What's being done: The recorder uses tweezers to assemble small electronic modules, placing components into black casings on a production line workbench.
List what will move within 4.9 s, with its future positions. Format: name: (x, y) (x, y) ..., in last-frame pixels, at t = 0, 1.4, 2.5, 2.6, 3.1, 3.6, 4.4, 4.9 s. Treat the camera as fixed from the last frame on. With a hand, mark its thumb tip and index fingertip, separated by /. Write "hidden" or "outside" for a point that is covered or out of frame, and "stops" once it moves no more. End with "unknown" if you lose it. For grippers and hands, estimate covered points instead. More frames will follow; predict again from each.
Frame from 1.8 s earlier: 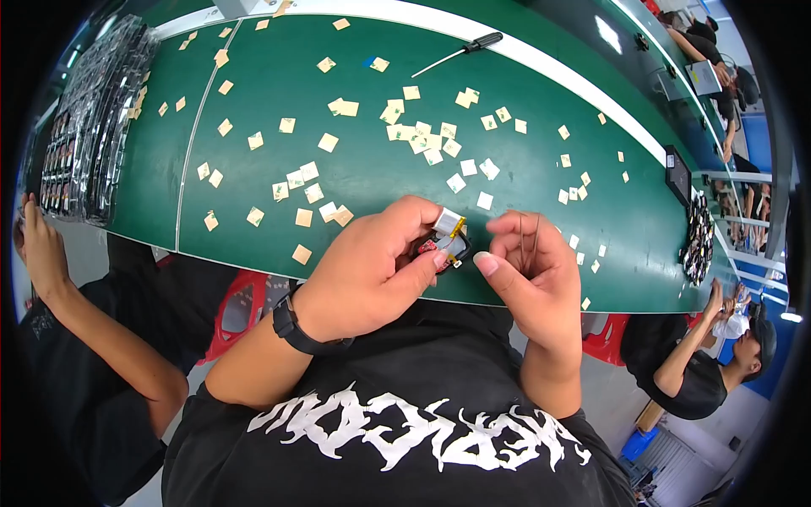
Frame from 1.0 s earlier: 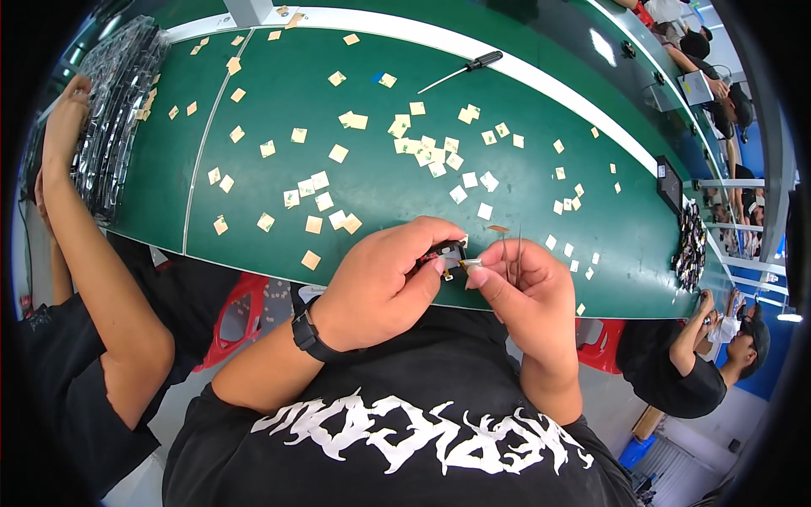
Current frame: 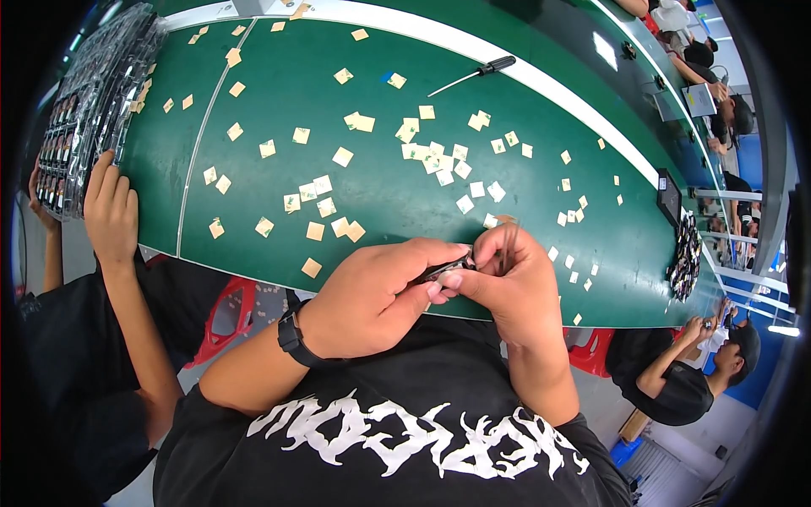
black casing module with battery: (450, 269) (250, 167) (301, 280) (305, 286) (160, 163) (164, 157) hidden hidden
black casing module with battery: hidden hidden hidden hidden (596, 259) (487, 287) (421, 246) (424, 251)
metal tweezers: (504, 248) hidden hidden hidden hidden hidden hidden (467, 315)
left hand: (427, 282)/(457, 253) (252, 176)/(246, 130) (287, 295)/(316, 210) (290, 299)/(324, 217) (150, 168)/(151, 146) (260, 182)/(243, 141) (415, 259)/(429, 211) (415, 260)/(434, 218)
right hand: (455, 267)/(488, 259) (667, 278)/(674, 285) (673, 282)/(679, 277) (673, 282)/(680, 276) (598, 278)/(611, 272) (495, 311)/(500, 316) (475, 280)/(455, 303) (449, 283)/(436, 278)

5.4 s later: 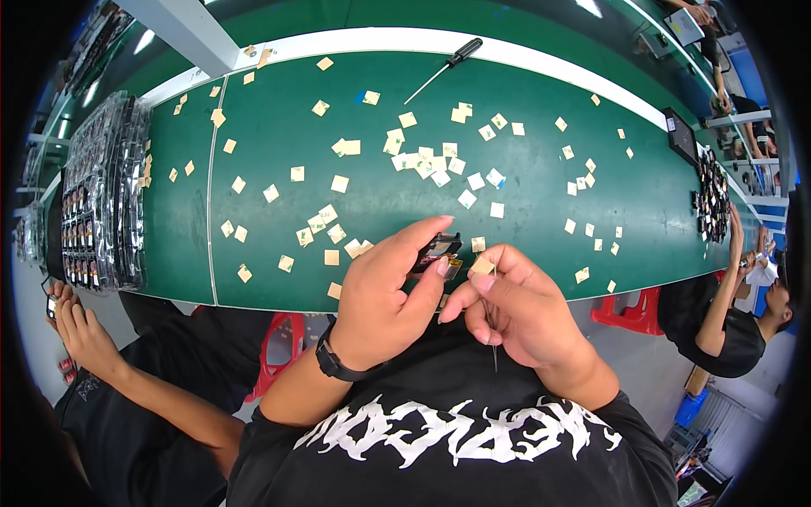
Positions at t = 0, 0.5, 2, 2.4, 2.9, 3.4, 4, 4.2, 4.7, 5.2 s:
black casing module with battery: (440, 255) (441, 253) (440, 249) (446, 245) (448, 252) (448, 253) (426, 248) (419, 247) (424, 238) (427, 241)
metal tweezers: (492, 330) (487, 298) hidden hidden hidden hidden hidden hidden hidden hidden
left hand: (434, 265)/(442, 221) (435, 263)/(446, 221) (435, 257)/(444, 223) (438, 261)/(448, 224) (436, 261)/(454, 233) (434, 267)/(451, 231) (422, 256)/(439, 223) (421, 245)/(434, 222) (410, 235)/(429, 213) (429, 259)/(433, 208)
right hand: (486, 265)/(468, 273) (481, 279)/(461, 278) (451, 292)/(465, 253) (482, 269)/(476, 250) (474, 268)/(469, 251) (460, 265)/(472, 250) (537, 222)/(521, 226) (649, 212)/(630, 236) (692, 233)/(697, 245) (700, 218)/(708, 230)

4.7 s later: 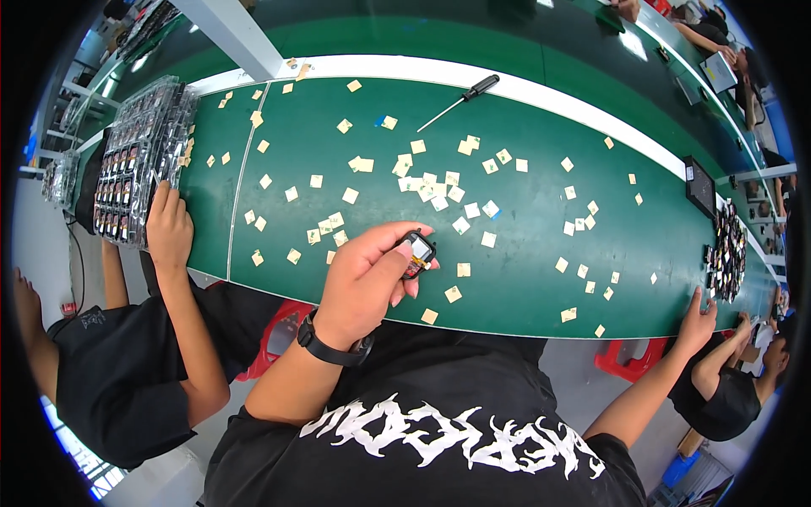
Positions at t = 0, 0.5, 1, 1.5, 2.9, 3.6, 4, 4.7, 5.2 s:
black casing module with battery: (416, 253) (419, 257) (426, 263) (216, 208) (210, 216) stops
metal tweezers: hidden hidden hidden hidden hidden (453, 289) (440, 299) (489, 300) (479, 295)
left hand: (405, 249)/(427, 232) (419, 274)/(432, 229) (420, 277)/(437, 238) (224, 209)/(225, 201) (413, 284)/(432, 249) (414, 285)/(426, 256) (411, 282)/(423, 253) (408, 275)/(427, 248) (409, 273)/(425, 259)
right hand: (700, 289)/(705, 302) (712, 275)/(719, 287) (711, 277)/(714, 288) (709, 275)/(714, 289) (477, 315)/(454, 328) (433, 292)/(424, 334) (428, 308)/(433, 332) (441, 294)/(449, 277) (438, 279)/(441, 271)

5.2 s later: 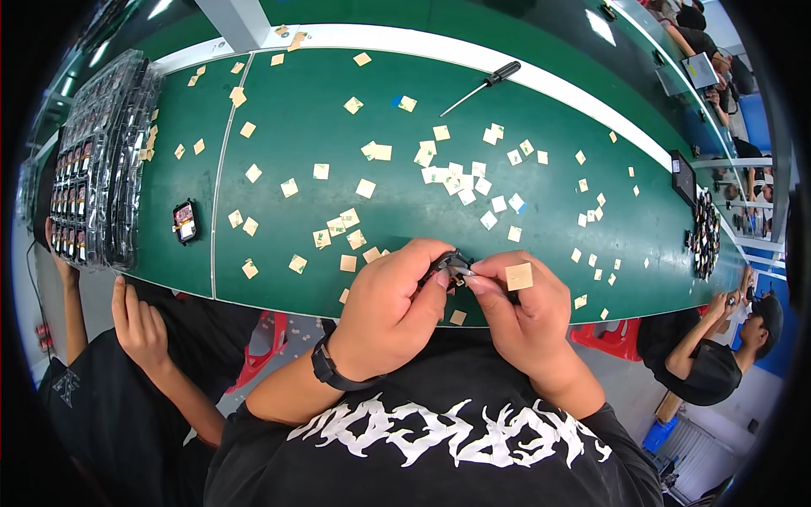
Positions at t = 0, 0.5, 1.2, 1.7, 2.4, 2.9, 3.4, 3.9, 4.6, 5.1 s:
black casing module with battery: (452, 267) (452, 262) (441, 264) (431, 262) (433, 257) (236, 203) (157, 199) (159, 206) (189, 238) (189, 238)
black casing module with battery: hidden hidden hidden hidden hidden hidden hidden hidden (628, 263) (492, 266)
black casing module with battery: hidden hidden hidden hidden hidden hidden hidden hidden (642, 267) (567, 293)
metal tweezers: (517, 294) (514, 276) (508, 260) hidden hidden hidden hidden hidden hidden hidden
left hand: (436, 274)/(452, 257) (440, 277)/(457, 254) (435, 279)/(451, 258) (421, 272)/(440, 249) (425, 243)/(427, 253) (240, 204)/(243, 189) (158, 193)/(157, 190) (157, 195)/(132, 187) (525, 280)/(524, 255) (492, 250)/(495, 237)
right hand: (471, 280)/(476, 272) (470, 265)/(474, 258) (449, 269)/(461, 259) (546, 228)/(531, 245) (678, 267)/(685, 283) (687, 253)/(694, 254) (688, 262)/(693, 262) (689, 261)/(697, 262) (623, 278)/(640, 270) (543, 303)/(569, 282)

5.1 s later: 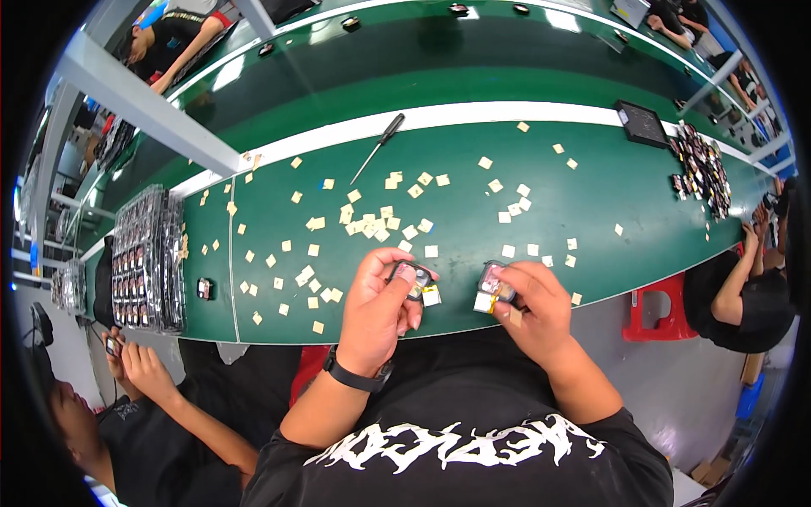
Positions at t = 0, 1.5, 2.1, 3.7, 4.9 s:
black casing module with battery: (495, 286) (490, 268) stops
left hand: (406, 268)/(411, 258) (415, 290)/(403, 272) (412, 289)/(403, 271) (407, 286)/(402, 269) (416, 292)/(411, 276)
right hand: (490, 304)/(495, 276) (436, 297)/(445, 293) (434, 301)/(449, 295) (430, 293)/(440, 280) (427, 292)/(435, 289)

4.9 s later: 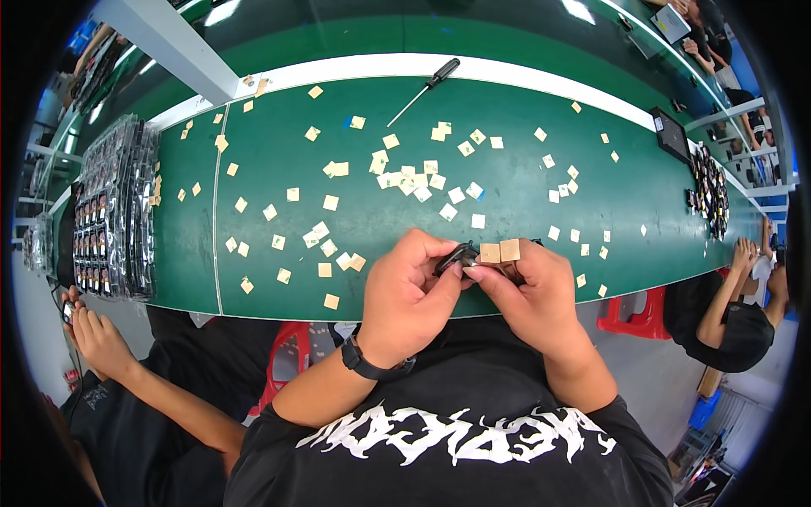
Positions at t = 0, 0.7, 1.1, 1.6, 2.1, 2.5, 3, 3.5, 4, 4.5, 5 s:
black casing module with battery: (457, 260) (456, 258) (457, 258) (465, 267) (463, 265) (465, 268) (458, 264) (207, 232) stops
black casing module with battery: (536, 243) hidden hidden hidden (528, 269) (532, 267) (535, 271) (520, 273) (478, 295) (448, 270) (449, 263)
left hand: (457, 268)/(454, 249) (454, 275)/(454, 247) (451, 269)/(454, 244) (453, 274)/(473, 245) (458, 280)/(471, 239) (459, 277)/(469, 243) (444, 278)/(463, 239) (202, 236)/(194, 222) (450, 302)/(446, 238) (441, 275)/(453, 239) (436, 267)/(447, 229)
right hand: (474, 270)/(482, 266) (469, 253)/(478, 250) (483, 260)/(482, 245) (506, 283)/(489, 270) (533, 276)/(528, 246) (526, 306)/(547, 244) (516, 288)/(537, 250) (499, 298)/(517, 245) (462, 319)/(477, 254) (520, 267)/(528, 288) (484, 283)/(483, 281)

